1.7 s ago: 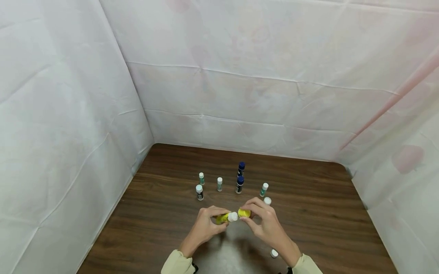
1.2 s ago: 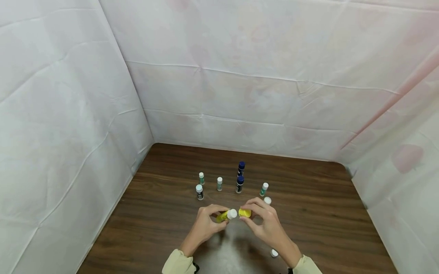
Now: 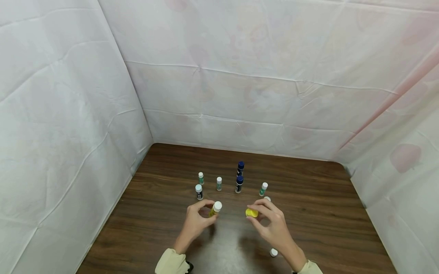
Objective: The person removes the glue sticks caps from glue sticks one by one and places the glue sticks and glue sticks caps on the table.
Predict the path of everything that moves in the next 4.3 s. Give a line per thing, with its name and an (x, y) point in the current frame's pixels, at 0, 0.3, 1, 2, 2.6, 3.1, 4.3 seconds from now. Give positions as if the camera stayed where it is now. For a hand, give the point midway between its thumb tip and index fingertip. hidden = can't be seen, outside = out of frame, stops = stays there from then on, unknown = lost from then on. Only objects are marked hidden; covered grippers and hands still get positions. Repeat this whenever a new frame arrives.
yellow glue stick: (215, 209) (211, 207) (203, 204) (196, 207) stops
yellow cap: (252, 213) (253, 214) (260, 216) (266, 218) (269, 220) (271, 220) (272, 221)
left hand: (216, 212) (212, 209) (202, 206) (195, 210) (196, 209) (203, 202) (234, 201)
right hand: (247, 215) (250, 217) (256, 220) (262, 221) (266, 223) stops

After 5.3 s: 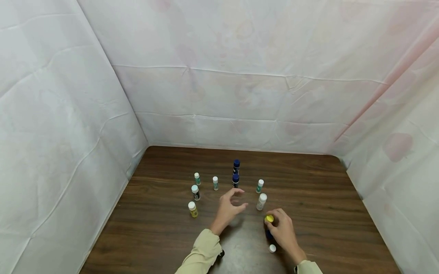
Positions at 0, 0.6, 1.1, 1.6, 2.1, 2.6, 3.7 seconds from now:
white glue stick: (261, 202) (261, 202) (261, 202) (261, 201) (261, 202) (257, 202) (240, 210)
clear plastic cap: (263, 198) (263, 198) (263, 197) (263, 198) (262, 199) (259, 199) (246, 208)
left hand: (245, 200) (254, 201) (258, 202) (262, 203) (262, 206) (258, 206) (240, 212)
right hand: (266, 221) (266, 223) (266, 224) (265, 225) (266, 223) (268, 219) (260, 212)

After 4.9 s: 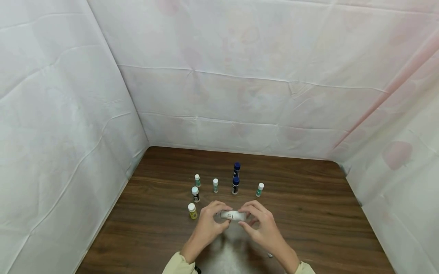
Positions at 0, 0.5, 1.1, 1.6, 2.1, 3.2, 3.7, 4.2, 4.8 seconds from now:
white glue stick: (232, 215) (230, 216) (228, 214) (227, 213) (225, 213) (213, 217) (206, 220) (200, 223) (194, 228)
clear plastic cap: (241, 216) (241, 217) (243, 215) (244, 214) (244, 213) (246, 213) (247, 212) (248, 211) (250, 210)
left hand: (230, 218) (229, 219) (226, 217) (226, 217) (224, 217) (212, 220) (206, 223) (199, 227) (194, 231)
right hand: (238, 221) (237, 221) (239, 219) (240, 218) (242, 217) (243, 217) (245, 216) stops

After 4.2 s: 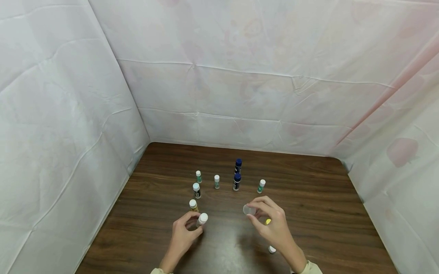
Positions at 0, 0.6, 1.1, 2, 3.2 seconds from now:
white glue stick: (202, 221) (196, 225) (194, 227) (194, 227) (196, 231)
clear plastic cap: (250, 209) (252, 208) (256, 207) (266, 207) (271, 211)
left hand: (200, 224) (195, 228) (193, 230) (193, 230) (205, 206)
right hand: (247, 213) (249, 212) (254, 210) (264, 209) (268, 211)

